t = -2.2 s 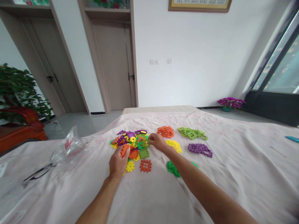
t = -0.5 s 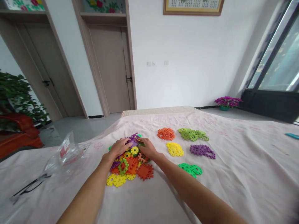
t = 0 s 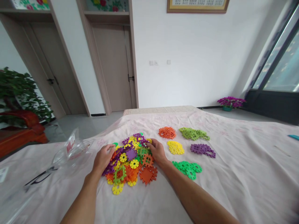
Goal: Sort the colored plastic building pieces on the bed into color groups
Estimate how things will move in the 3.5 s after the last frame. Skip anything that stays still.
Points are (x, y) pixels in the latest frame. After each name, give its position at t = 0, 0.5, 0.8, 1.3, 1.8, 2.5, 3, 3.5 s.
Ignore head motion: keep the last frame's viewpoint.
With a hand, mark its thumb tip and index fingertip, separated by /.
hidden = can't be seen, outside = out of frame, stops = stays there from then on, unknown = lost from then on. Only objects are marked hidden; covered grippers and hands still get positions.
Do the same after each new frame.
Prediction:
purple lattice square piece: hidden (140, 140) (150, 137) (192, 145) hidden hidden hidden hidden
orange lattice square piece: (148, 160) (148, 160) (148, 160) (148, 160) (148, 160) (147, 161) (160, 140) (165, 131)
right hand: (148, 144)/(146, 142) (146, 146)/(141, 134) (154, 137)/(151, 133) (192, 140)/(190, 141) (194, 144)/(194, 146) (147, 163)/(148, 156) (161, 138)/(161, 140) (162, 139)/(160, 137)

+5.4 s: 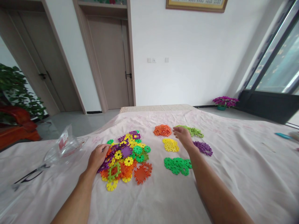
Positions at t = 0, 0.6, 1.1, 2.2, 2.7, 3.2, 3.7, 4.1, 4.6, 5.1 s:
solid light green square piece: (143, 158) (144, 157) (143, 149) hidden hidden hidden hidden hidden hidden hidden
green round gear piece: (147, 149) (147, 149) (147, 149) (147, 149) (148, 148) (163, 152) hidden hidden hidden hidden
yellow round gear piece: hidden hidden hidden (143, 145) (143, 145) (143, 145) (143, 145) (143, 145) (166, 141) (165, 141)
right hand: (175, 132)/(173, 129) (148, 160)/(143, 153) (148, 145)/(147, 147) (160, 138)/(159, 137) (148, 150)/(149, 146) (162, 149)/(161, 150) (146, 153)/(146, 151) (145, 153)/(146, 151) (168, 148)/(166, 145) (175, 146)/(171, 137)

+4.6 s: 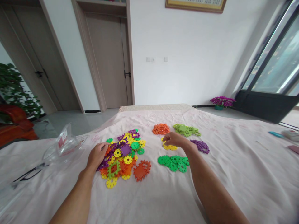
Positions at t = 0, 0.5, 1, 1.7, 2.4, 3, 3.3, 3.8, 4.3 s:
bunch of green round gear pieces: (138, 148) (138, 148) (138, 148) (137, 148) (140, 149) (144, 144) (161, 141) (174, 148) (176, 156)
right hand: (167, 147)/(164, 143) (173, 144)/(170, 135) (139, 150)/(134, 144) (137, 154)/(135, 143) (141, 154)/(140, 147) (144, 146)/(145, 143) (160, 141)/(162, 140) (174, 152)/(176, 151) (176, 153)/(176, 153)

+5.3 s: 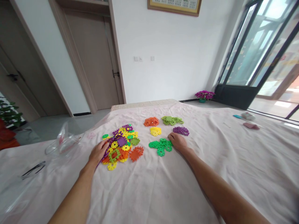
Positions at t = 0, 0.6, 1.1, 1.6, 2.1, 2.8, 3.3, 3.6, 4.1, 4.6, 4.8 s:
left hand: (109, 143)/(109, 140) (107, 144)/(106, 141) (106, 143)/(105, 141) (107, 143)/(107, 140) (110, 141)/(109, 138) (110, 139)/(109, 137) (99, 148)/(98, 145) (107, 151)/(103, 145) (111, 150)/(107, 143) stops

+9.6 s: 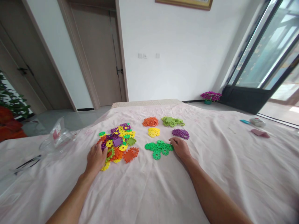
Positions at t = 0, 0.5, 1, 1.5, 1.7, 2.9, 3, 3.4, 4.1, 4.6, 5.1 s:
solid orange square piece: (130, 156) (130, 156) (130, 156) (130, 156) (130, 156) (130, 155) (130, 155) (133, 149) (132, 151) (132, 152) (148, 121)
left hand: (105, 147)/(102, 141) (106, 147)/(103, 142) (101, 146)/(99, 140) (100, 145)/(99, 141) (100, 146)/(98, 141) (101, 142)/(103, 139) stops
right hand: (171, 140)/(168, 142) (171, 139)/(168, 141) (181, 135)/(179, 133) (176, 132)/(184, 127) (174, 131)/(179, 128) (129, 158)/(130, 151) (131, 156)/(131, 151) (138, 150)/(133, 148) (137, 153)/(129, 147) (137, 152)/(132, 143) (150, 122)/(151, 119)

